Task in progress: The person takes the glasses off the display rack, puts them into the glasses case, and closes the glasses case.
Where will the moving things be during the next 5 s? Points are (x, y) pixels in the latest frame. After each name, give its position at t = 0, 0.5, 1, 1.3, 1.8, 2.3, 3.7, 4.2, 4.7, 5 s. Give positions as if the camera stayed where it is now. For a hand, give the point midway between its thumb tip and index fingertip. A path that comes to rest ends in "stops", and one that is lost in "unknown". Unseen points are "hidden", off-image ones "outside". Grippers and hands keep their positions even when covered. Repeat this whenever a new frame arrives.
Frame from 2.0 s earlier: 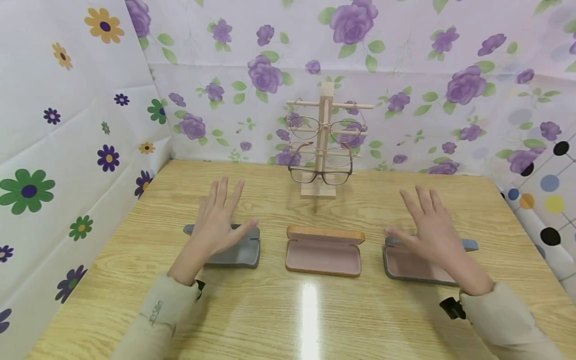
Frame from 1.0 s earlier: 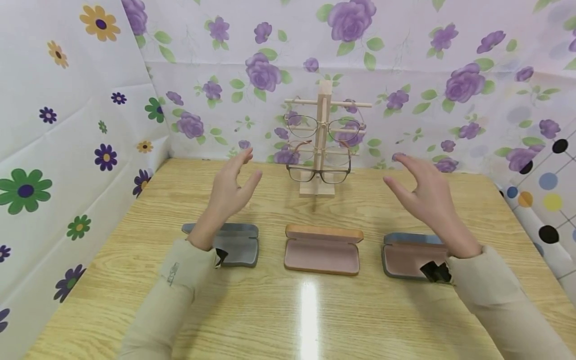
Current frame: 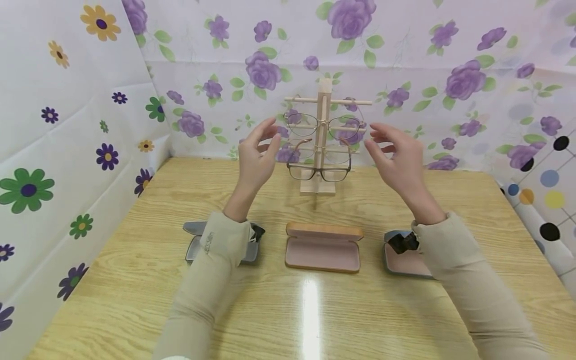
gold wire-frame glasses: (323, 125) (323, 125) (323, 125) (323, 126) (324, 128) (325, 135) (323, 185) (321, 198) (321, 208) (321, 210)
left hand: (275, 129) (285, 122) (286, 119) (284, 119) (282, 123) (282, 128) (277, 173) (276, 187) (276, 192) (277, 196)
right hand: (364, 134) (357, 127) (353, 123) (354, 123) (359, 124) (362, 135) (363, 187) (361, 201) (360, 209) (358, 213)

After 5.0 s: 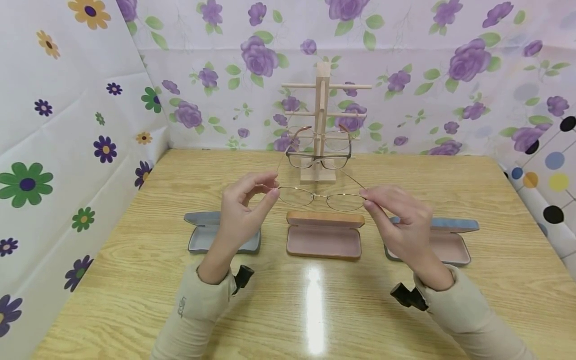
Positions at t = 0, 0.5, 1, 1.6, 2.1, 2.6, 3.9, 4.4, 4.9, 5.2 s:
gold wire-frame glasses: (320, 197) (320, 201) (318, 205) stops
left hand: (276, 184) (276, 192) (276, 198) (276, 199) (276, 199) (275, 196) (284, 201) stops
right hand: (358, 199) (356, 204) (353, 203) (351, 204) (351, 205) (352, 207) (350, 206) (349, 207) (349, 204) (349, 202)

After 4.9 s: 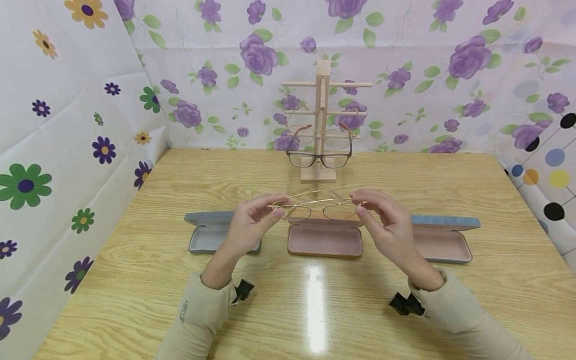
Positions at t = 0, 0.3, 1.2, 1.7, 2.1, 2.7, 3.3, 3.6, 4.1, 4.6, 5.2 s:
gold wire-frame glasses: (317, 208) (317, 208) (316, 211) (313, 214) (307, 217) (295, 224) (281, 230) (274, 231) (266, 231) (255, 232) (240, 233)
left hand: (284, 203) (285, 203) (284, 208) (282, 210) (276, 213) (265, 221) (252, 225) (246, 224) (237, 225) (226, 226) (214, 226)
right hand: (350, 203) (350, 200) (347, 206) (341, 210) (334, 213) (321, 221) (307, 228) (300, 228) (290, 227) (280, 228) (267, 229)

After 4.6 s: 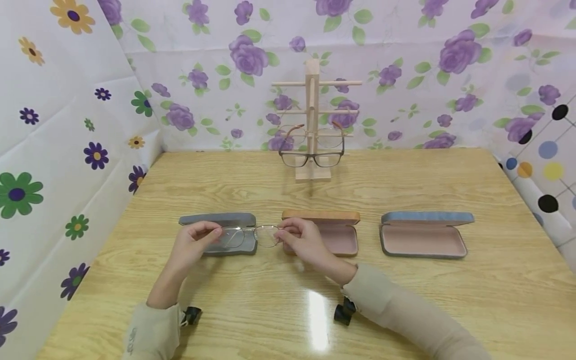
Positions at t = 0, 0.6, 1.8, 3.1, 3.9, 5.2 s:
gold wire-frame glasses: (249, 233) (235, 234) (224, 238) stops
left hand: (221, 228) (209, 229) (199, 234) (190, 231) (190, 215) (189, 230)
right hand: (274, 229) (261, 230) (248, 231) (248, 224) (245, 212) (245, 225)

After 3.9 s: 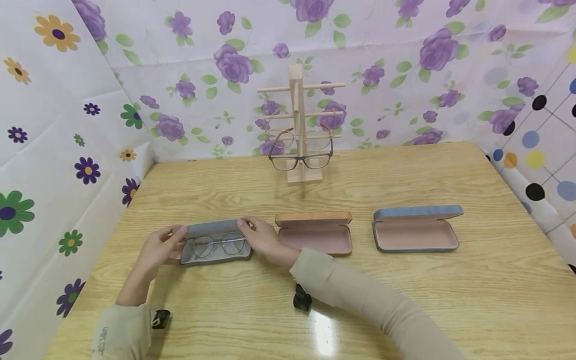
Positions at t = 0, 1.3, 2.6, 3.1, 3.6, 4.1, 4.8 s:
left hand: (184, 224) (184, 239) (192, 237) (206, 231) (219, 224) (228, 207) (232, 179)
right hand: (238, 217) (239, 231) (248, 232) (257, 229) (268, 222) (286, 200) (313, 172)

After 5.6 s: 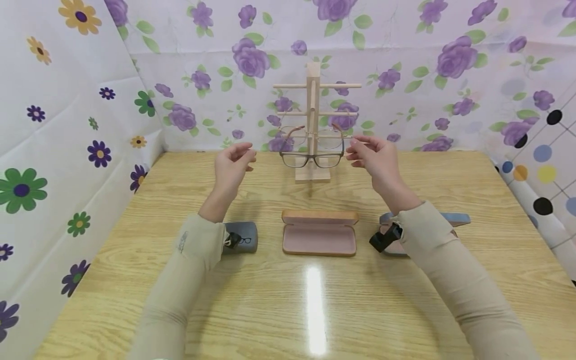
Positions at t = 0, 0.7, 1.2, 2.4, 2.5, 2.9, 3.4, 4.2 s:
rimless glasses with thin gold arms: (312, 138) (312, 138) (312, 138) (311, 139) (311, 140) (311, 144) (310, 152) (311, 171)
left hand: (251, 149) (266, 126) (276, 125) (272, 130) (271, 130) (268, 132) (267, 139) (268, 159)
right hand: (345, 140) (344, 127) (341, 128) (342, 130) (342, 130) (342, 132) (342, 137) (347, 157)

